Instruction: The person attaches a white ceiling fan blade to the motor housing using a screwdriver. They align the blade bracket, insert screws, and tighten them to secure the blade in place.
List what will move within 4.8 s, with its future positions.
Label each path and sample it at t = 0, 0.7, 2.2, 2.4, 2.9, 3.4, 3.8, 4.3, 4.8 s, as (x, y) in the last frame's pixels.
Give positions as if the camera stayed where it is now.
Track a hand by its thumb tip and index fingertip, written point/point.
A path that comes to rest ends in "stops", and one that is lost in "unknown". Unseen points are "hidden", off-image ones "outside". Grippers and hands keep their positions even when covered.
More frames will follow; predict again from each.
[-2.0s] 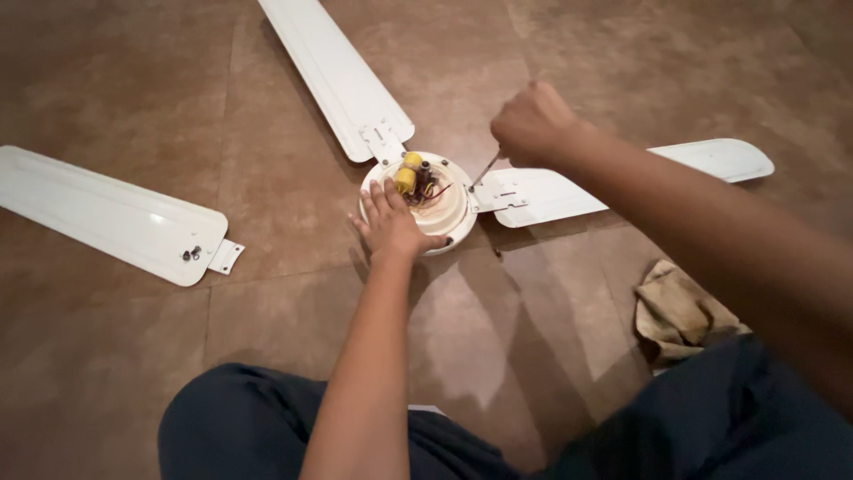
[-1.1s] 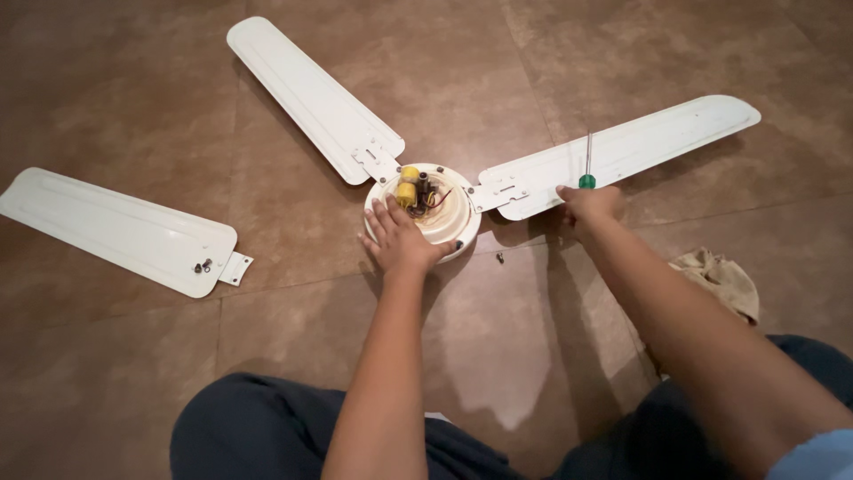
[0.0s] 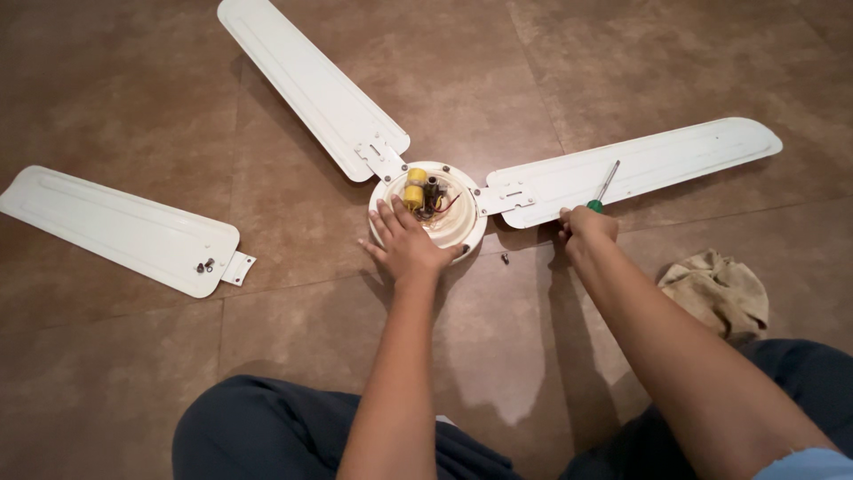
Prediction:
white fan blade: (633, 168) (637, 180) (639, 187) (639, 183) (638, 185) (639, 189) stops
right hand: (562, 210)/(569, 212) (560, 218)/(564, 222) (560, 222)/(568, 224) (561, 222)/(569, 226) (559, 225)/(565, 231) (557, 224)/(565, 229) (560, 223)/(568, 226) (558, 225)/(565, 232) (558, 224)/(565, 234)

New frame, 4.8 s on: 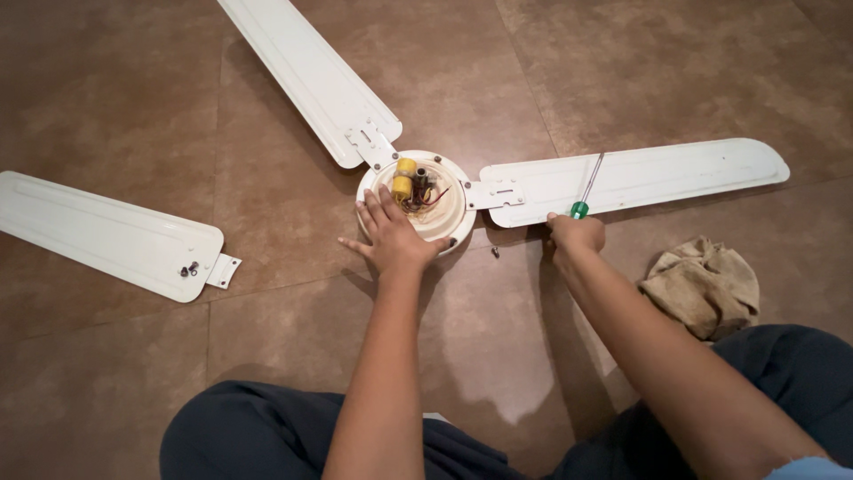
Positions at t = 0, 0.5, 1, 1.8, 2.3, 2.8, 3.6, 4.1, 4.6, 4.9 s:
green-handled screwdriver: (581, 203) (580, 205) (580, 206) (576, 256) (589, 318) stops
white fan blade: (633, 179) (632, 178) (634, 167) (621, 150) stops
small dark screw: (494, 251) (494, 251) (494, 251) (494, 251) (487, 218) (472, 188) stops
right hand: (550, 216)/(557, 226) (549, 214)/(553, 223) (543, 208)/(552, 221) (512, 237)/(508, 224) (493, 228)/(492, 220) (481, 183)/(473, 174) (477, 189)/(467, 179) (482, 189)/(472, 183) (479, 188)/(481, 187) (474, 191)/(475, 167)

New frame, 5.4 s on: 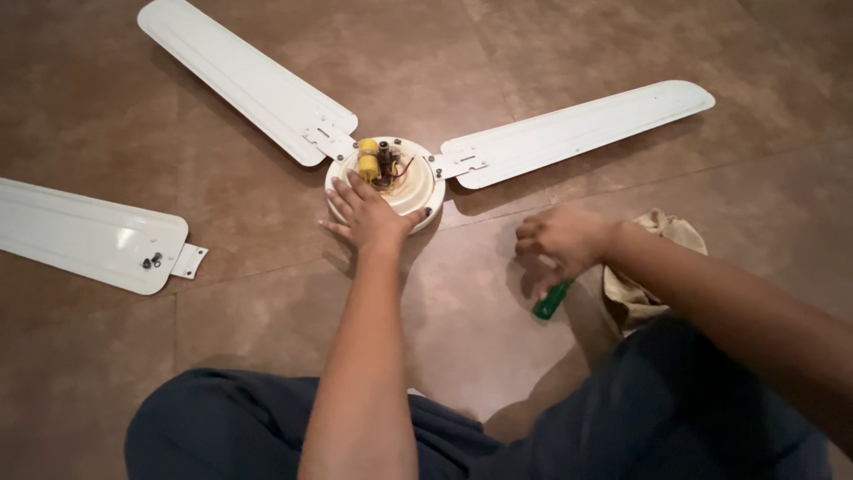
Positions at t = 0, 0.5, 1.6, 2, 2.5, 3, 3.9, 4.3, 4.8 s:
green-handled screwdriver: (560, 287) (535, 277) (466, 105) (444, 111) (439, 111) (436, 111) (446, 111) (447, 118) (461, 108)
right hand: (542, 296)/(518, 256) (542, 289)/(527, 270) (490, 82)/(495, 49) (464, 86)/(462, 55) (458, 83)/(456, 54) (450, 64)/(453, 54) (476, 68)/(455, 61) (445, 90)/(462, 77) (472, 61)/(480, 57)

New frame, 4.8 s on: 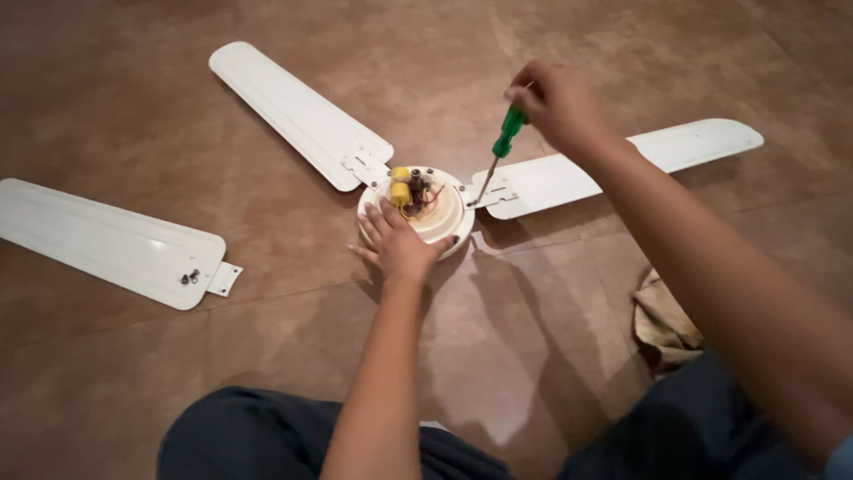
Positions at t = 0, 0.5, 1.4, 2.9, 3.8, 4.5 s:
green-handled screwdriver: (503, 144) (565, 188) (552, 272) (558, 274) (570, 261) (568, 264)
white fan blade: (625, 160) (625, 160) (647, 153) (628, 168) (618, 162) (622, 165)
white fan motor housing with attached blade: (416, 213) (416, 213) (423, 198) stops
left hand: (453, 242)/(377, 197) (455, 216)/(436, 173) (472, 219)/(475, 205) (474, 241)/(462, 195) (477, 235)/(464, 189) (473, 232)/(462, 189)
right hand: (511, 94)/(518, 90) (620, 95)/(595, 130) (566, 197)/(559, 214) (559, 207)/(560, 216) (557, 197)/(561, 206) (558, 200)/(564, 206)

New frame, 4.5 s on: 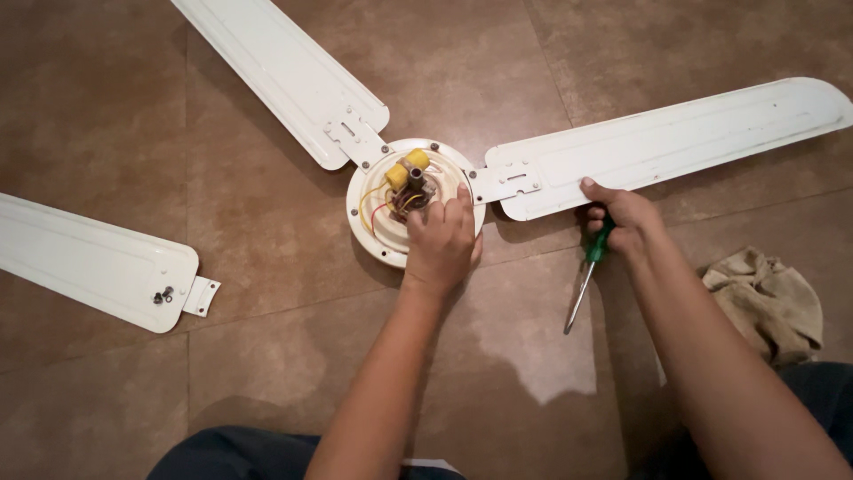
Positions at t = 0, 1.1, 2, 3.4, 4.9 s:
green-handled screwdriver: (593, 259) (542, 209) hidden (546, 232) hidden
white fan blade: (668, 144) (637, 109) stops
left hand: (479, 235)/(464, 185) (454, 193)/(441, 153) (478, 180)/(440, 169) (486, 243)/(477, 206) (486, 246)/(479, 209)
right hand: (583, 183)/(589, 189) (497, 211)/(495, 190) (469, 227)/(469, 205) (494, 185)/(498, 179) (487, 185)/(484, 180)

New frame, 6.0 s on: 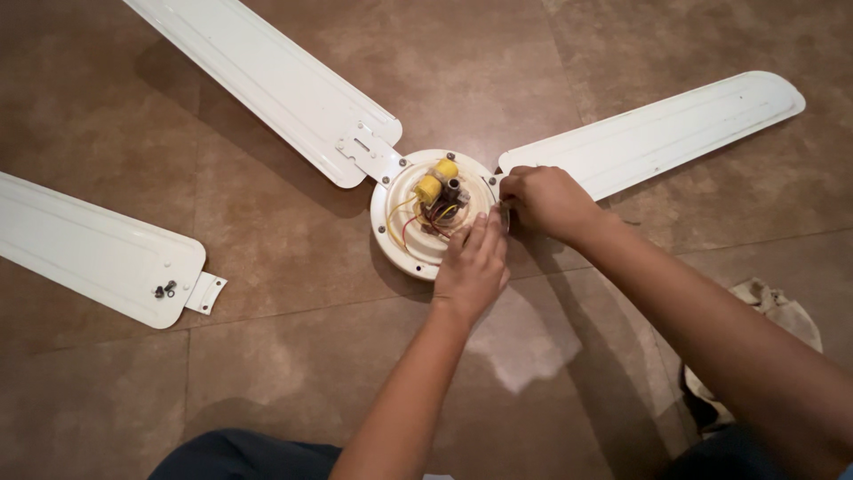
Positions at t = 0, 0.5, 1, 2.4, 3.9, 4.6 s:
green-handled screwdriver: hidden (570, 166) (577, 157) (548, 162) (527, 150) (527, 149)
left hand: (502, 264)/(497, 227) (499, 263)/(497, 215) (497, 264)/(494, 213) (500, 264)/(497, 213) (499, 263)/(495, 206) (498, 265)/(494, 205)
right hand: (512, 205)/(508, 198) (552, 171)/(548, 145) (590, 132)/(598, 113) (561, 134)/(560, 114) (543, 116)/(524, 97) (556, 106)/(525, 92)

